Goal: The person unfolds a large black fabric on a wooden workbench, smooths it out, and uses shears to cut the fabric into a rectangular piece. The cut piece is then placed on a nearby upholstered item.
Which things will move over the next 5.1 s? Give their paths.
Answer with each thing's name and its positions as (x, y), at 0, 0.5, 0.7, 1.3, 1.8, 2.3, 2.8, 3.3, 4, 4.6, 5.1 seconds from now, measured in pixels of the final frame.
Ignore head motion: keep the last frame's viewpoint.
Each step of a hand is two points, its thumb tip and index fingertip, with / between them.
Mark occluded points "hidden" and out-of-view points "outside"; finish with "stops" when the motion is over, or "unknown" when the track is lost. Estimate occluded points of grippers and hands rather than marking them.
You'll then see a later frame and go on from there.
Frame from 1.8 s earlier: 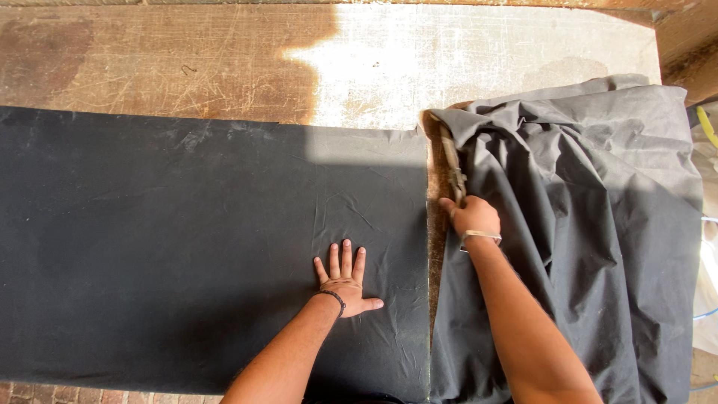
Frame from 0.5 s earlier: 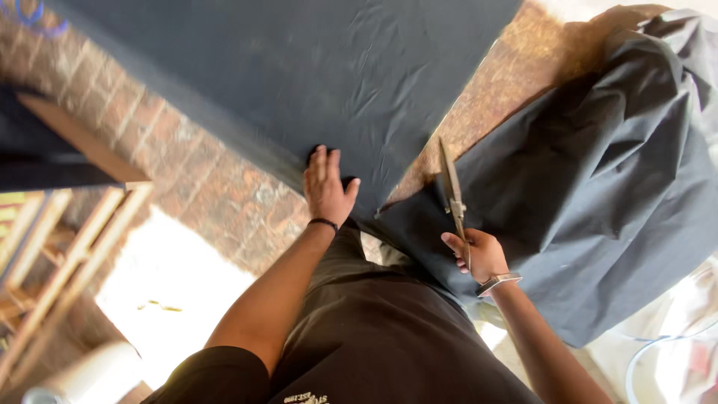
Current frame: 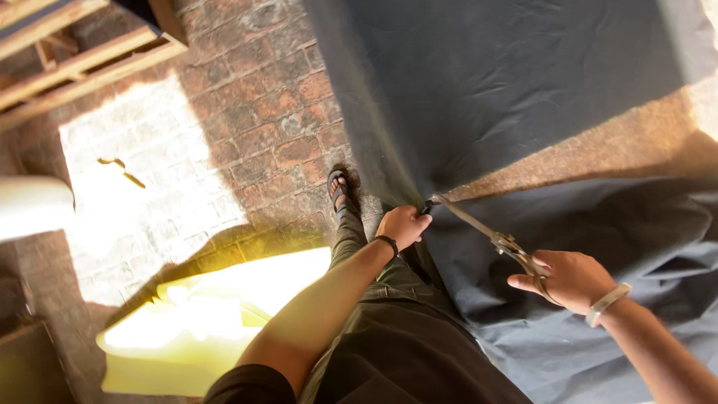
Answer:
large metal shears: (503, 242) (467, 197) (477, 193) (425, 223) (456, 260) (490, 288) (458, 251) (448, 233) (423, 150) (427, 92) (434, 125)
large crumpled black fabric: (589, 281) (589, 281) (589, 281) (623, 243) (631, 277) stops
wide black fabric strip: hidden hidden hidden hidden hidden hidden (366, 176) (358, 171) (366, 132) (366, 97) (365, 43)
left hand: (430, 216)/(420, 228) (450, 210)/(445, 222) (458, 212)/(452, 226) (474, 273)/(462, 277) (415, 249)/(406, 246) (421, 222)/(420, 209) (414, 228)/(413, 230) (408, 235)/(411, 235) (395, 242)/(397, 240) (386, 199)/(387, 200) (405, 91)/(408, 81)
right hand: (509, 278)/(542, 286) (489, 221)/(523, 205) (500, 214)/(530, 198) (435, 245)/(467, 238) (468, 292)/(489, 299) (502, 325)/(510, 334) (464, 289)/(473, 301) (450, 260)/(462, 273) (423, 172)/(437, 190) (421, 116)/(434, 135) (430, 147)/(441, 164)

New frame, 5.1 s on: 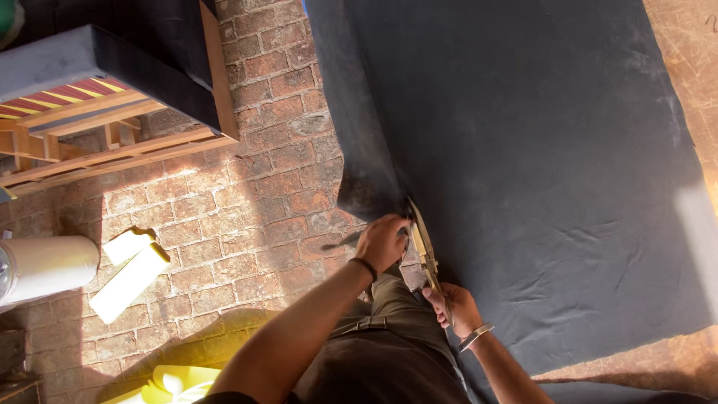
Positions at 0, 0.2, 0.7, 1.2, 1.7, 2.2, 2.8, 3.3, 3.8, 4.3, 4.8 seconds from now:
large metal shears: (429, 260) (419, 240) (399, 173) (393, 58) (384, 10) (399, 41) outside outside outside outside outside
wide black fabric strip: (368, 185) (382, 211) (373, 167) (372, 99) (347, 92) (363, 30) outside outside (370, 11) outside outside
left hand: (402, 231)/(406, 220) (382, 223)/(389, 219) (368, 212)/(377, 213) (350, 192)/(363, 195) (341, 88)/(353, 81) (383, 19)/(379, 9) outside/(369, 1) outside (343, 3)/(344, 11) outside outside
right hand: (424, 284)/(434, 298) (414, 271)/(422, 284) (396, 193)/(406, 211) (384, 77)/(395, 98) (378, 30)/(389, 51) (396, 60)/(404, 80) outside/(406, 18) outside outside outside outside/(441, 16)

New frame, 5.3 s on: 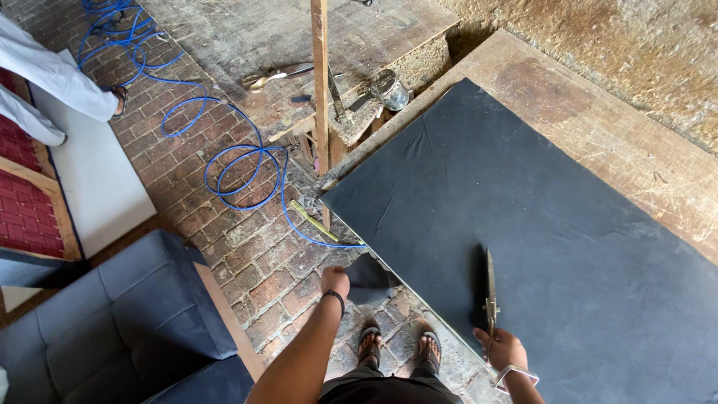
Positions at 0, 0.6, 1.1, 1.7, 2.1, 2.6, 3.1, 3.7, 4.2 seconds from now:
large metal shears: (491, 305) (484, 298) (427, 233) (345, 106) (323, 91) (269, 66) (287, 36) (364, 68) (364, 68)
wide black fabric strip: (368, 279) (346, 265) (359, 249) stops
left hand: (342, 270)/(344, 267) (313, 251)/(313, 257) (277, 230)/(272, 229) (340, 140)/(343, 153) (324, 132)/(324, 131) (269, 86)/(269, 81) (310, 79)/(315, 74) (481, 247)/(506, 226) (495, 266)/(510, 240)
right hand: (474, 330)/(483, 342) (469, 326)/(480, 342) (419, 263)/(426, 280) (344, 147)/(343, 157) (333, 148)/(340, 143) (370, 181)/(381, 181) (409, 223)/(418, 221) (560, 310)/(574, 304) (619, 232)/(640, 212)

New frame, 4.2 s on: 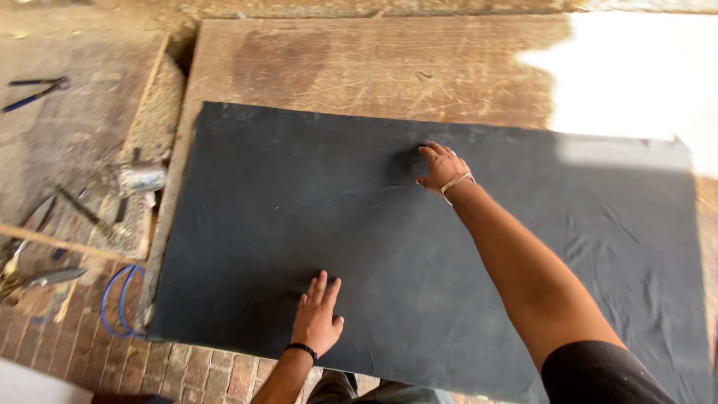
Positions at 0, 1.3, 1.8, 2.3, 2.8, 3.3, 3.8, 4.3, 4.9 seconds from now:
rectangular black fabric panel: (426, 247) (501, 140) (467, 189) (418, 227) (447, 194) (441, 216) (393, 204) (402, 219) (380, 231)
left hand: (339, 317)/(335, 279) (342, 303)/(334, 272) (274, 292)/(256, 278) (238, 322)/(225, 331) (262, 260)/(255, 254) (265, 274)/(267, 273) (260, 286)/(260, 288) (263, 295)/(259, 297) (227, 336)/(226, 334)
right hand: (418, 183)/(421, 148) (542, 58)/(523, 65) (576, 208)/(545, 196) (522, 270)/(521, 270) (453, 291)/(456, 295) (445, 292)/(446, 299) (464, 309)/(471, 322) (427, 330)/(427, 334) (301, 333)/(295, 294)

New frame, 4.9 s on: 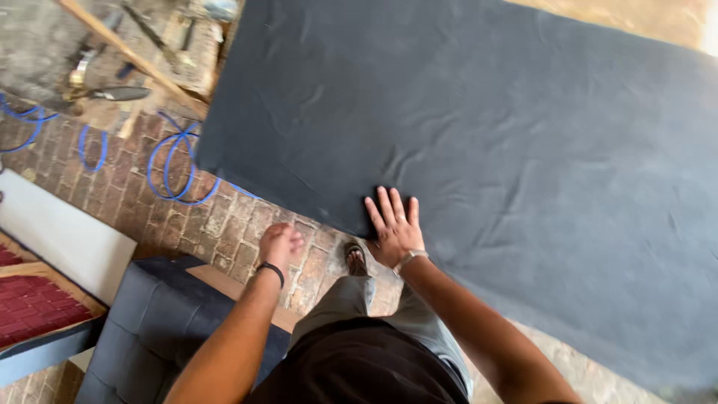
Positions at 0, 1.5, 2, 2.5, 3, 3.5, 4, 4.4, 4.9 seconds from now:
large metal shears: hidden (29, 47) (260, 151) outside outside outside outside outside outside
left hand: (290, 226)/(288, 224) (155, 109)/(157, 99) (343, 183)/(347, 172) (589, 325)/(614, 312) outside outside outside outside outside
right hand: (371, 239)/(372, 198) (278, 188)/(289, 157) (327, 223)/(333, 204) (533, 348)/(544, 346) outside outside outside outside outside

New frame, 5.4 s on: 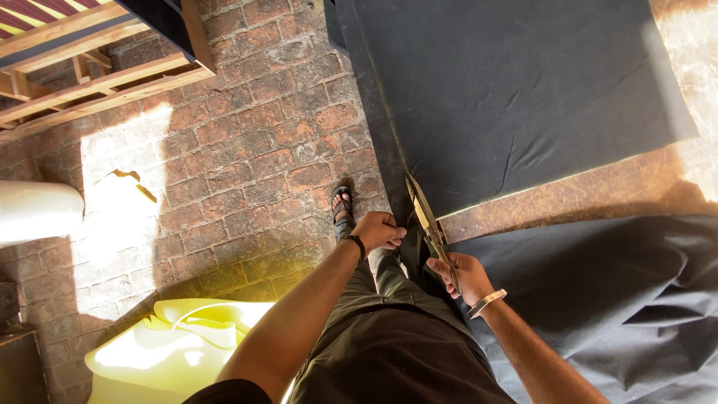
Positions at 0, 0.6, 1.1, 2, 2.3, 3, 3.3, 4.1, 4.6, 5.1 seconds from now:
large metal shears: (433, 232) (401, 158) (389, 111) (388, 114) (381, 64) outside outside outside outside outside
narrow black fabric strip: (398, 202) (395, 209) (361, 155) (366, 78) (363, 70) (366, 52) (364, 12) outside outside outside
left hand: (403, 231)/(396, 232) (394, 253)/(386, 253) (352, 183)/(350, 163) (372, 100)/(372, 99) (369, 97)/(370, 93) (361, 106)/(357, 106) (351, 61)/(347, 58) outside outside outside
right hand: (430, 259)/(445, 274) (394, 175)/(409, 194) (384, 132)/(397, 152) (381, 135)/(388, 150) (372, 84)/(378, 102) outside outside outside outside outside

